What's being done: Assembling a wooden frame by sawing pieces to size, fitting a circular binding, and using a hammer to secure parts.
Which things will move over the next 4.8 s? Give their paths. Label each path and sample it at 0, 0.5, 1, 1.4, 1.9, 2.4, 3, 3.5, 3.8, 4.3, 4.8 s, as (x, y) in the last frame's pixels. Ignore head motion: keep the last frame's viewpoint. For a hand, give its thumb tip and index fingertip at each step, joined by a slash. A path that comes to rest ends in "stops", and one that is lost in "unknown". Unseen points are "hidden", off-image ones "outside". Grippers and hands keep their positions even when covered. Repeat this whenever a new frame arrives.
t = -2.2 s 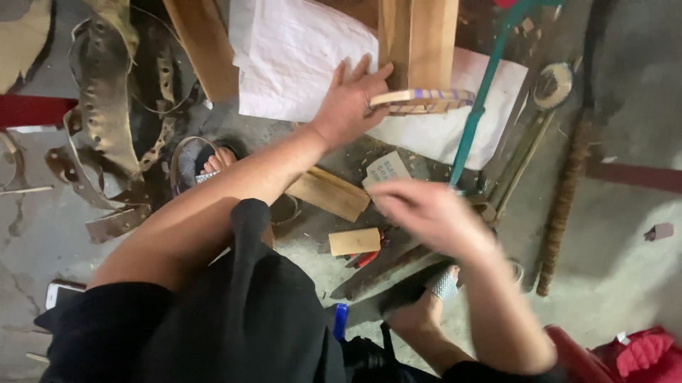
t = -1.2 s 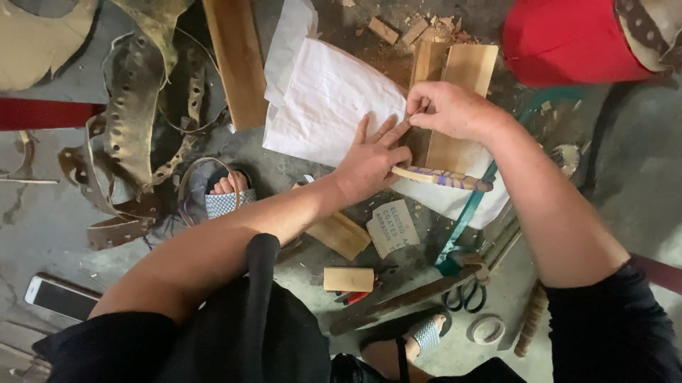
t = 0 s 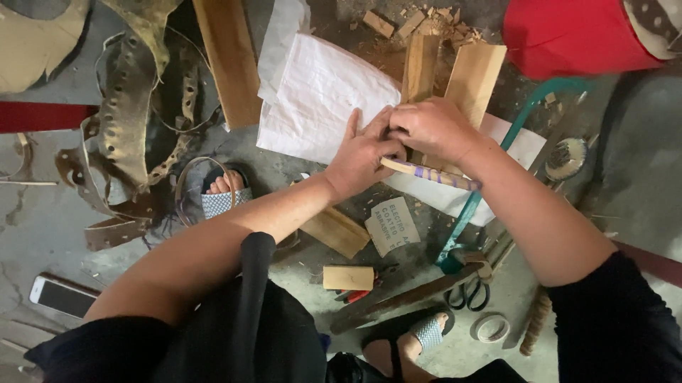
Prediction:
bamboo hoop with purple binding: (429, 174) (426, 178) (424, 176) (428, 168) (425, 175) (431, 173) (442, 177) (429, 174) (428, 175) (425, 173) (432, 156)
darker wooden stave: (419, 80) (419, 80) (419, 80) (419, 81) (418, 92) (416, 96) (427, 103) (422, 101) stops
lighter wooden stave: (470, 94) (473, 97) (465, 97) (458, 97) (460, 105) (458, 115) (465, 118) (458, 117) (458, 117) (459, 120) (454, 116)
left hand: (397, 169)/(397, 160) (397, 169)/(396, 160) (398, 170)/(397, 160) (403, 169)/(399, 158) (397, 168)/(399, 159) (400, 175)/(398, 169) (401, 181)/(406, 175) (397, 174)/(400, 174) (402, 173)/(398, 172) stops
right hand: (396, 135)/(399, 128) (390, 133)/(397, 128) (390, 130)/(396, 128) (395, 126)/(398, 122) (523, 144)/(531, 138) (442, 208)/(461, 195) (462, 197)/(466, 188) (460, 194)/(468, 186) (458, 193)/(471, 177) (404, 190)/(401, 184) (408, 178)/(403, 172)

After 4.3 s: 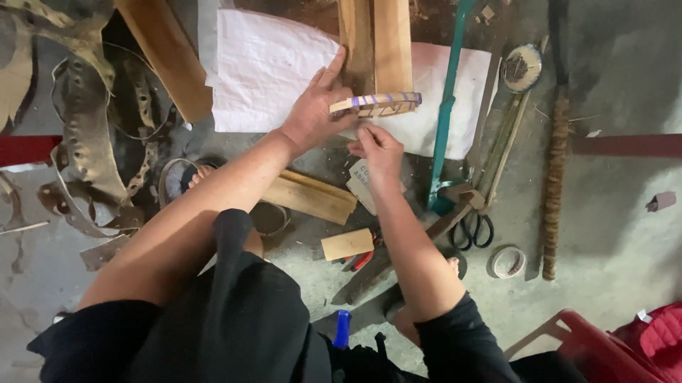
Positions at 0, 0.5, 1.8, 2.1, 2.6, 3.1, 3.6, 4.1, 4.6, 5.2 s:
bamboo hoop with purple binding: (375, 105) (376, 87) (375, 82) (373, 82) (375, 86) (375, 87) (371, 86) (373, 89) (374, 88) (378, 90)
rusty claw hammer: (418, 243) (418, 243) (418, 243) (418, 243) (418, 243) (418, 243) (418, 243) (408, 248) (431, 249) (394, 199)
lighter wooden stave: (393, 46) (386, 44) (383, 37) (382, 37) (385, 41) (391, 49) (384, 44) (391, 52) (385, 37) (385, 32)
left hand: (352, 115)/(348, 108) (351, 110)/(348, 106) (351, 108)/(346, 105) (355, 109)/(351, 104) (358, 107)/(353, 104) stops
right hand: (363, 131)/(360, 127) (361, 116)/(357, 113) (365, 103)/(366, 96) (362, 103)/(363, 97) (359, 107)/(358, 98) (365, 105)/(366, 96) (403, 126)/(408, 101) (450, 207)/(475, 206) (453, 218)/(456, 212) (387, 165)/(403, 131)

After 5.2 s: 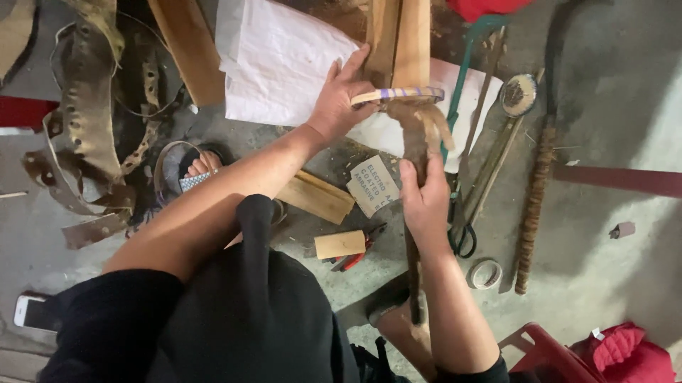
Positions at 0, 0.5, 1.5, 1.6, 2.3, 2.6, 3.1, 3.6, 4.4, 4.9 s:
bamboo hoop with purple binding: (397, 97) (398, 101) (401, 102) (399, 99) (398, 104) (396, 97) (398, 81) (394, 86) (396, 103) (396, 102)
rusty claw hammer: (417, 202) (407, 196) (405, 196) (405, 194) (405, 196) (404, 192) (410, 208) (406, 186) (400, 186) (398, 187)
darker wooden stave: (383, 40) (383, 45) (387, 47) (386, 46) (392, 51) (388, 47) (382, 46) stops
lighter wooden stave: (412, 43) (412, 48) (413, 51) (412, 49) (418, 57) (413, 53) stops
right hand: (407, 169)/(424, 139) (396, 164)/(410, 145) (398, 164)/(402, 158) (399, 163)/(414, 142) (395, 152)/(405, 140) (396, 163)/(397, 160) (409, 180)/(410, 176) (401, 161)/(405, 153) (390, 154)/(396, 147) (391, 154)/(395, 153)

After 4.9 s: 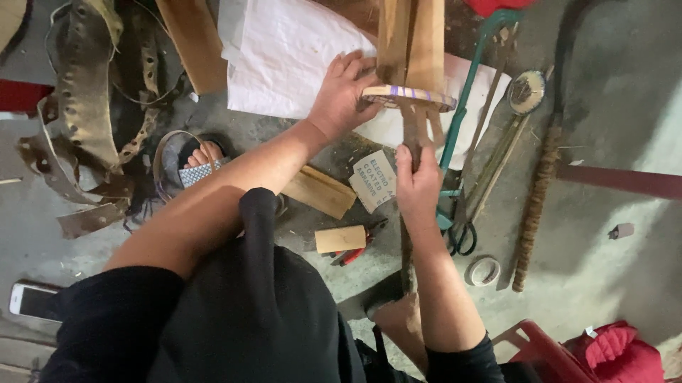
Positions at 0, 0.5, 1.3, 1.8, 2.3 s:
bamboo hoop with purple binding: (409, 98) (412, 97) (414, 98) (415, 104) (436, 107)
rusty claw hammer: (410, 189) (413, 188) (416, 190) (417, 200) (420, 214)
darker wooden stave: (393, 40) (395, 43) (392, 45) (394, 41) (416, 40)
left hand: (377, 105)/(379, 91) (380, 104)/(380, 92) (379, 105)/(382, 90) (386, 107)/(383, 89) (384, 101)/(406, 67)
right hand: (403, 154)/(407, 152) (405, 155)/(409, 148) (406, 158)/(408, 153) (413, 181)/(415, 182) (437, 187)/(433, 185)

